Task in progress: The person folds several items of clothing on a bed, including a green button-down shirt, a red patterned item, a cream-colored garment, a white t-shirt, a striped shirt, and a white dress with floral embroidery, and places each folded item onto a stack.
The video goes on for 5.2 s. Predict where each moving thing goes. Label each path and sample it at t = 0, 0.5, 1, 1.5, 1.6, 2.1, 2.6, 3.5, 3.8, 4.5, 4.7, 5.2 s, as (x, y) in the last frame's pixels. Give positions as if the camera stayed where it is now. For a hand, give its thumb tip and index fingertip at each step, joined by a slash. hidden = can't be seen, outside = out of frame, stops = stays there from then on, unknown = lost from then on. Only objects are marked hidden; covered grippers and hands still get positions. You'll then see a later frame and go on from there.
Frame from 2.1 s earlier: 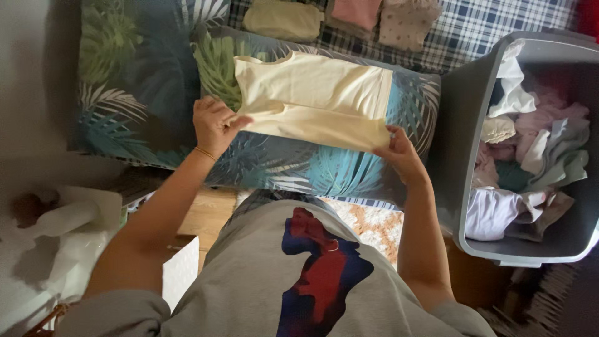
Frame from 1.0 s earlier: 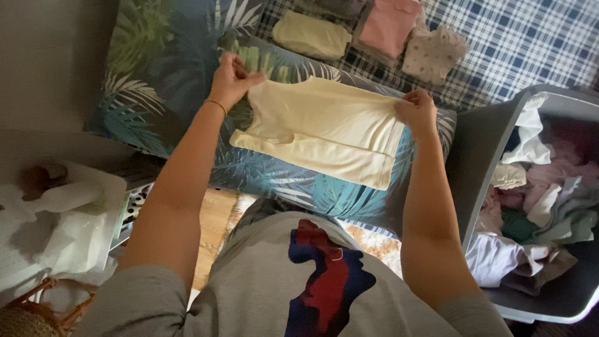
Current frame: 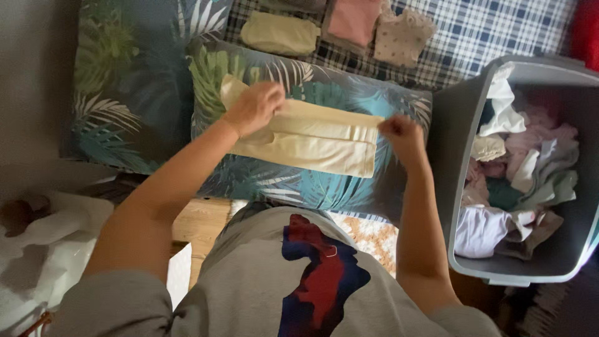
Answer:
cream sleeveless top: (304, 134) (294, 138) (296, 137) (277, 130) (275, 132) (271, 134) (245, 132) (277, 133) (282, 121) (289, 118) (325, 81) outside
left hand: (276, 109)/(277, 104) (303, 145)/(301, 120) (316, 159)/(318, 131) (296, 143)/(303, 128) (300, 139)/(292, 129) (281, 138)/(277, 113) (252, 144)/(249, 136) (251, 135)/(249, 123) (282, 148)/(277, 123) (291, 112)/(272, 90) (323, 61)/(307, 47) outside
right hand: (381, 130)/(382, 128) (319, 147)/(319, 124) (358, 150)/(385, 144) (313, 147)/(318, 131) (320, 143)/(324, 127) (312, 145)/(338, 126) (263, 131)/(277, 117) (270, 165)/(264, 148) (289, 148)/(293, 122) (307, 113)/(316, 111) (352, 70)/(348, 70) outside

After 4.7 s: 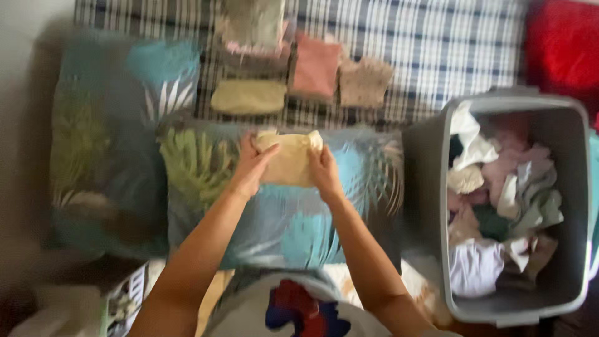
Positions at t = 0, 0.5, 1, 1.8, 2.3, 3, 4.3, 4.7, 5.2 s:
cream sleeveless top: (288, 158) (315, 50) (311, 42) (313, 69) stops
white printed tank top: (475, 268) hidden hidden (451, 255) (517, 209) (336, 164) (300, 164) (269, 152) (285, 132)
left hand: (279, 149)/(264, 132) (306, 43)/(289, 20) (312, 55)/(315, 33) (307, 211)/(310, 182) (359, 249)/(368, 208) (315, 222)/(316, 175) (284, 226)/(259, 180) (216, 157)/(227, 142) (186, 178)/(190, 176)
right hand: (311, 149)/(309, 147) (332, 53)/(339, 47) (318, 54)/(319, 41) (424, 250)/(445, 249) (469, 245)/(472, 245) (343, 186)/(350, 182) (284, 203)/(270, 178) (332, 130)/(340, 132) (403, 187)/(402, 187)

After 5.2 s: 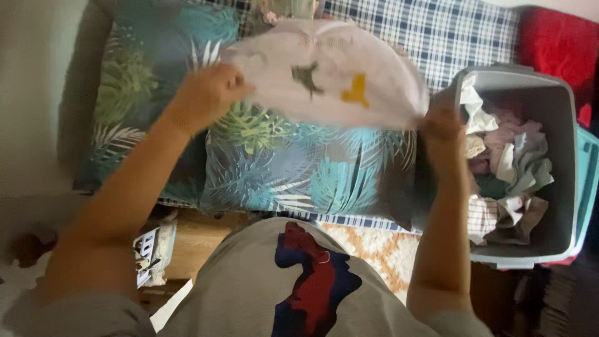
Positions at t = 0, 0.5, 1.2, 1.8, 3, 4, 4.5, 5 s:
white printed tank top: (323, 77) (312, 135) (307, 138) (304, 138) (313, 41) (302, 110) (303, 119) (311, 114)
left hand: (245, 93)/(249, 91) (271, 172)/(276, 165) (304, 131)/(298, 108) (297, 182)/(285, 156) (211, 54)/(205, 51) (298, 153)/(290, 129) (241, 86)/(223, 83) (276, 80)/(268, 64)
right hand: (427, 122)/(426, 123) (360, 175)/(351, 162) (320, 125)/(322, 102) (330, 161)/(337, 142) (417, 79)/(414, 79) (326, 140)/(328, 121) (368, 92)/(383, 85) (377, 79)/(373, 76)

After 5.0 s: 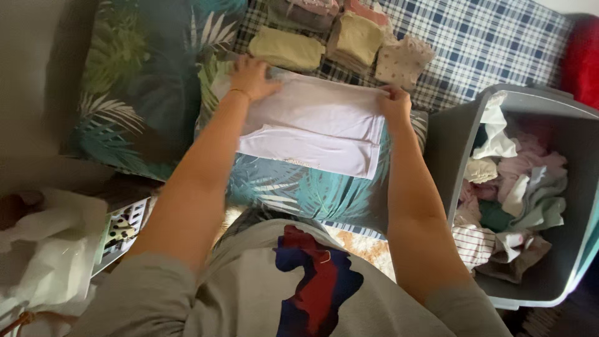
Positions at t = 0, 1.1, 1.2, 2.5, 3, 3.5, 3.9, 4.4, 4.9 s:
white printed tank top: (307, 124) (287, 139) (288, 140) (263, 136) (260, 133) (231, 133) (237, 131) (318, 99) (304, 136)
left hand: (274, 83)/(267, 64) (254, 118)/(235, 95) (241, 110)/(218, 89) (288, 145)/(285, 130) (315, 174)/(302, 128) (275, 149)/(265, 131) (244, 142)/(253, 133) (261, 153)/(272, 155) (318, 158)/(305, 130)
right hand: (383, 96)/(379, 92) (335, 136)/(356, 120) (345, 138)/(369, 123) (294, 145)/(295, 125) (325, 129)/(340, 116) (263, 127)/(273, 103) (265, 131)/(266, 125) (315, 127)/(305, 112) (302, 164)/(305, 138)

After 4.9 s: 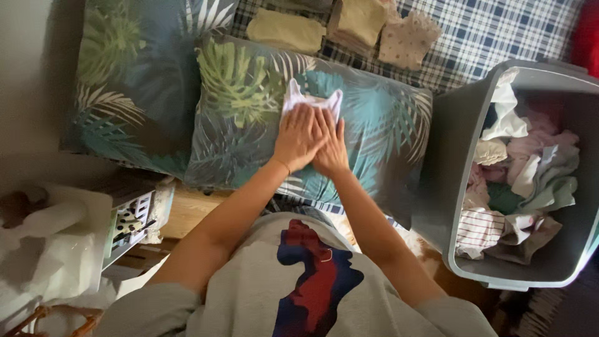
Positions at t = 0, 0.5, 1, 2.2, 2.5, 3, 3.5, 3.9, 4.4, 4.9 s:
white printed tank top: (312, 110) (320, 123) (348, 54) outside outside outside stops
striped shirt: (479, 231) (479, 231) (479, 231) (479, 231) (479, 231) (457, 195) (484, 158) (439, 101) (336, 53) (300, 69)
left hand: (325, 136)/(312, 107) (302, 113)/(279, 92) (338, 30)/(340, 30) outside outside (403, 69)/(416, 58) (461, 157)/(488, 134) (452, 90)/(446, 88) (326, 33)/outside (303, 21)/(293, 9)
right hand: (309, 142)/(312, 115) (343, 120)/(356, 106) (374, 57)/(371, 56) outside outside (448, 178)/(479, 178) (503, 167)/(509, 167) (494, 98)/(512, 95) (404, 25)/(402, 13) (363, 39)/(366, 30)

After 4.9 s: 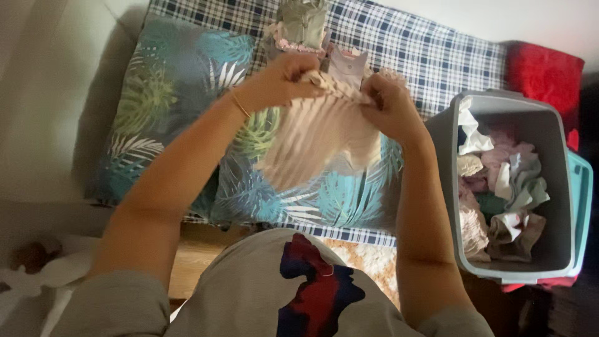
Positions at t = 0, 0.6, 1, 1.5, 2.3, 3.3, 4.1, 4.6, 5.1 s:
striped shirt: (318, 131) (399, 23) (322, 102) (313, 130) (305, 160) (301, 148) (318, 153) (315, 157) (312, 156)
left hand: (321, 98)/(311, 91) (247, 58)/(250, 41) (239, 75)/(263, 49) (225, 165)/(247, 147) (255, 112)/(244, 115) (244, 122)/(229, 113) (250, 194)/(256, 180) (303, 158)/(308, 143) (260, 126)/(239, 122)
right hand: (364, 105)/(365, 98) (412, 100)/(408, 101) (407, 119)/(404, 115) (394, 184)/(392, 181) (370, 132)/(371, 138) (351, 145)/(365, 147) (379, 194)/(383, 184) (319, 159)/(318, 141) (357, 139)/(373, 141)

